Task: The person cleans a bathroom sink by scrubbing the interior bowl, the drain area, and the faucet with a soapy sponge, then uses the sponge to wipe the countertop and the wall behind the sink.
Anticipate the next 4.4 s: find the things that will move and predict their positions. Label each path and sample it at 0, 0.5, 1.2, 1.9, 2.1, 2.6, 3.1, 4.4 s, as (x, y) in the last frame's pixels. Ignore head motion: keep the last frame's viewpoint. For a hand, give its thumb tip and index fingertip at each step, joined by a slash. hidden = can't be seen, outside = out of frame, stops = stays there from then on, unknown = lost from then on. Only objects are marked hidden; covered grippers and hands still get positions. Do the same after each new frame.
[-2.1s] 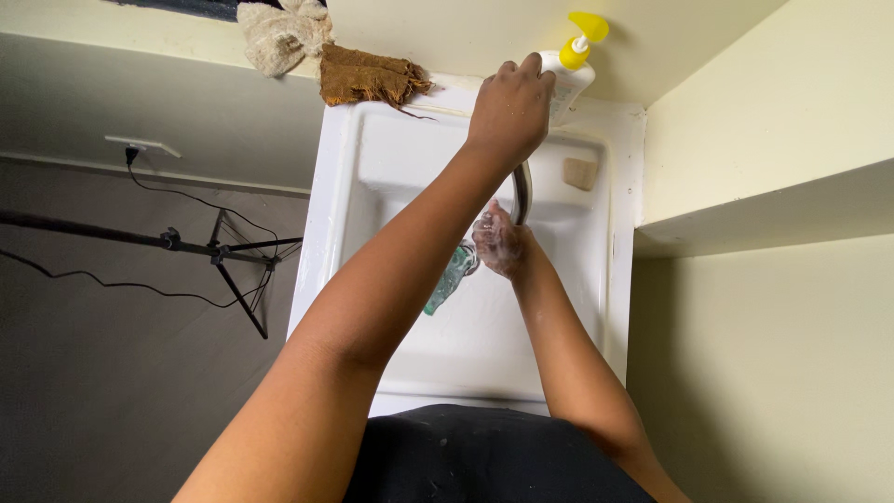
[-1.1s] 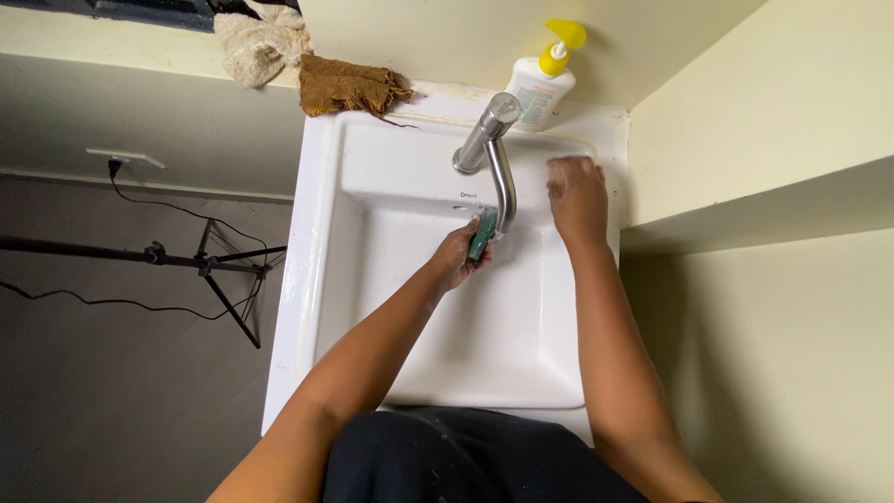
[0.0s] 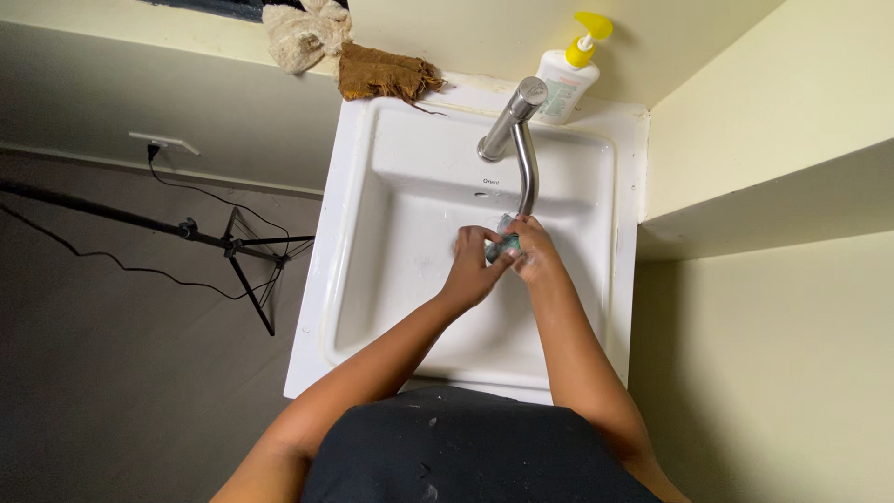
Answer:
green scouring sponge: (501, 247) (464, 258) (458, 278) (457, 271) (453, 259) (430, 253) (447, 257) (434, 249)
beige soap bar: hidden (484, 216) (485, 229) (486, 242) (465, 241) hidden hidden (463, 89)
left hand: (517, 262)/(504, 247) (451, 228)/(491, 229) (450, 249)/(481, 254) (466, 262)/(457, 280) (431, 232)/(435, 245) (410, 203)/(473, 204) (418, 208)/(469, 212) (431, 224)/(445, 230)
right hand: (507, 230)/(513, 223) (469, 217)/(483, 202) (467, 242)/(467, 238) (467, 248)/(478, 234) (444, 250)/(458, 234) (426, 233)/(431, 201) (455, 183)/(454, 183) (482, 97)/(463, 118)

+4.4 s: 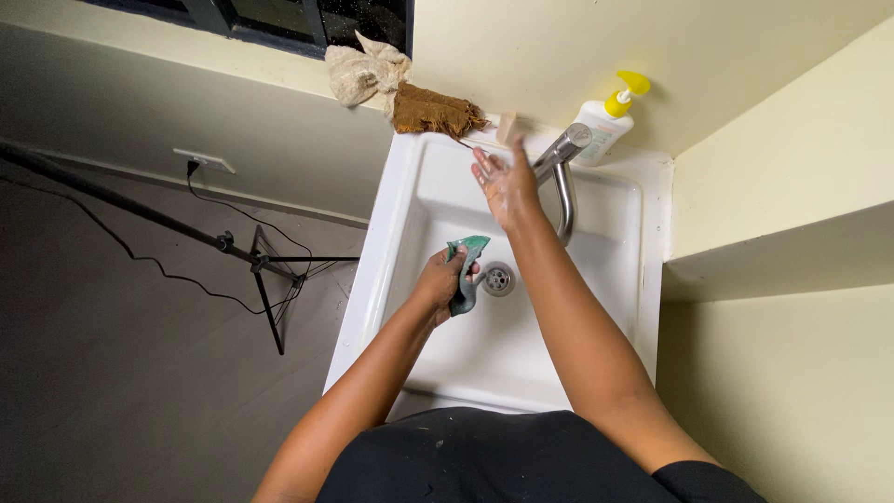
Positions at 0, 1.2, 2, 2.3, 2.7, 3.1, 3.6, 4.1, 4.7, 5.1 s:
green scouring sponge: (465, 271) (596, 207) (544, 209) (544, 186) (520, 266) (549, 219) (528, 212) (553, 210) (595, 228) (550, 142)
left hand: (463, 248)/(475, 255) (532, 199)/(546, 240) (479, 234)/(490, 256) (505, 178)/(509, 189) (570, 188)/(560, 206) (543, 185)/(562, 217) (527, 230)/(533, 240) (502, 192)/(514, 202) (567, 175)/(565, 193) (543, 172)/(555, 206)
right hand: (521, 137)/(498, 154) (583, 202)/(588, 214) (543, 203)/(561, 202) (533, 175)/(543, 177) (505, 265)/(511, 270) (603, 205)/(578, 179) (527, 185)/(543, 200) (539, 175)/(537, 184) (627, 206)/(612, 205) (544, 105)/(564, 127)

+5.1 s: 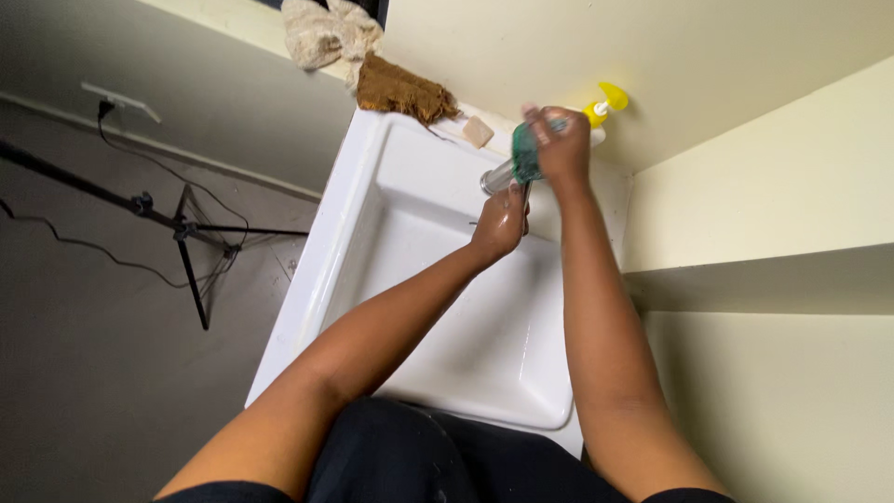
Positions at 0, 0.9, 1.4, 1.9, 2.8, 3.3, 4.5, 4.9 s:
green scouring sponge: (525, 151) (512, 194) (460, 163) (531, 167) (513, 193) (542, 186) (478, 276) (554, 214)
left hand: (515, 180)/(523, 216) (482, 230)/(491, 216) (474, 192)/(471, 185) (552, 178)/(562, 128) (543, 186)/(557, 170) (534, 142)/(535, 160) (471, 274)/(484, 278) (477, 249)/(485, 248)
right hand: (522, 111)/(540, 137) (537, 146)/(531, 152) (518, 189)/(542, 183) (526, 194)/(535, 197) (526, 195)/(538, 192) (523, 196)/(534, 198) (481, 277)/(485, 261) (578, 203)/(555, 197)

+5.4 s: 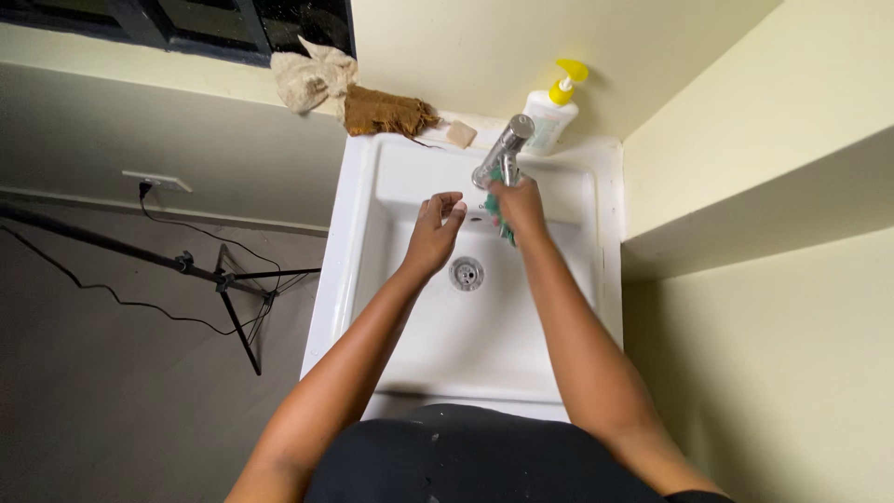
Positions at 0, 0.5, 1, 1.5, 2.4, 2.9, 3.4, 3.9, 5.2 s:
green scouring sponge: (497, 204) (506, 177) (515, 152) (507, 163) (471, 158) (509, 186) (547, 192) (557, 179) (429, 160)
left hand: (463, 205)/(457, 198) (513, 177)/(494, 176) (474, 156)/(479, 198) (472, 157)/(479, 201) (471, 159)/(476, 208) (470, 164)/(476, 210) (469, 166)/(474, 210) (476, 177)/(478, 219) (383, 206)/(335, 152)
right hand: (487, 184)/(496, 186) (481, 196)/(474, 201) (546, 158)/(521, 146) (503, 178)/(501, 146) (483, 157)/(491, 150) (516, 197)/(517, 188) (516, 219)/(537, 191) (535, 196)/(559, 172) (431, 178)/(426, 155)

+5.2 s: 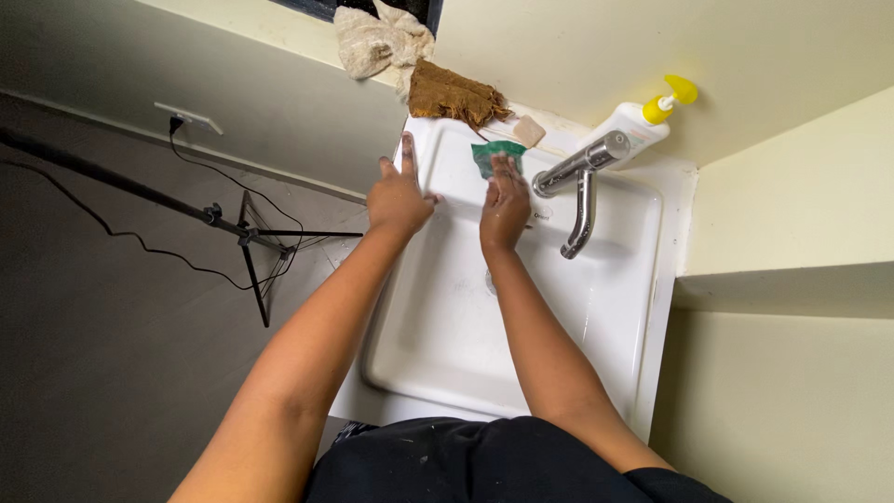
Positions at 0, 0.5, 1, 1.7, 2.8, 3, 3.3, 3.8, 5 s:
green scouring sponge: (497, 158) (462, 158) (490, 170) (452, 127) (482, 116) (461, 126) (455, 108) (468, 97) (449, 117)
frayed brown cloth: (454, 96) (454, 96) (454, 96) (449, 82) (351, 12) stops
left hand: (439, 198)/(401, 130) (441, 193)/(409, 126) (444, 203)/(411, 119) (424, 95)/(405, 101) (416, 125)/(387, 93) (426, 168)/(388, 135) (437, 166)/(409, 124) (455, 185)/(409, 117) (428, 192)/(409, 120)
right hand: (494, 177)/(496, 152) (443, 196)/(442, 165) (472, 203)/(484, 172) (440, 152)/(444, 135) (468, 130)/(475, 114) (453, 155)/(446, 127) (468, 136)/(453, 106) (466, 127)/(468, 93) (453, 153)/(432, 120)

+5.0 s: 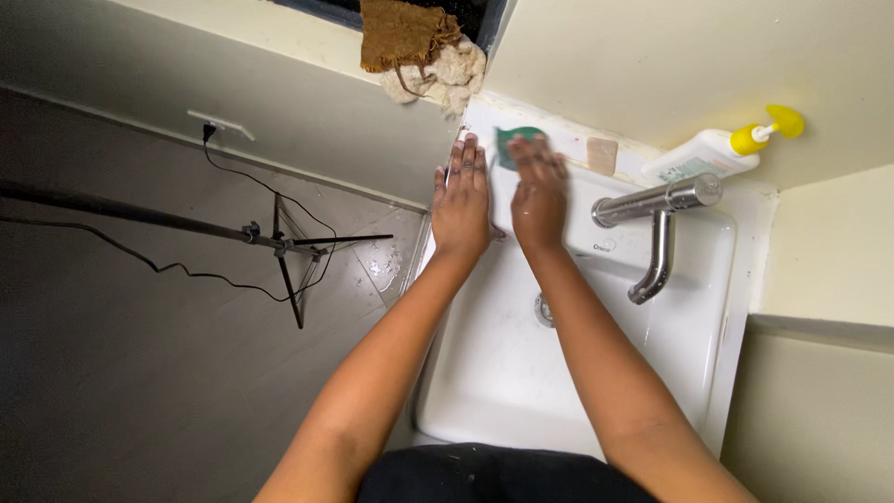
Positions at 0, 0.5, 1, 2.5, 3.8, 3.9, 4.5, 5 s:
green scouring sponge: (518, 145) (503, 131) (558, 153) (481, 365) (585, 296) (569, 273) (496, 271) (500, 292)
left hand: (491, 223)/(475, 149) (501, 231)/(476, 174) (479, 270)/(468, 202) (469, 319)/(439, 276) (463, 320)/(410, 299) (463, 307)/(414, 301) (459, 292)/(416, 285) (464, 278)/(418, 270)
right hand: (521, 184)/(500, 149) (520, 153)/(509, 133) (545, 185)/(544, 149) (482, 377)/(480, 351) (565, 324)/(562, 290) (545, 293)/(570, 256) (489, 302)/(488, 262) (531, 282)/(529, 265)

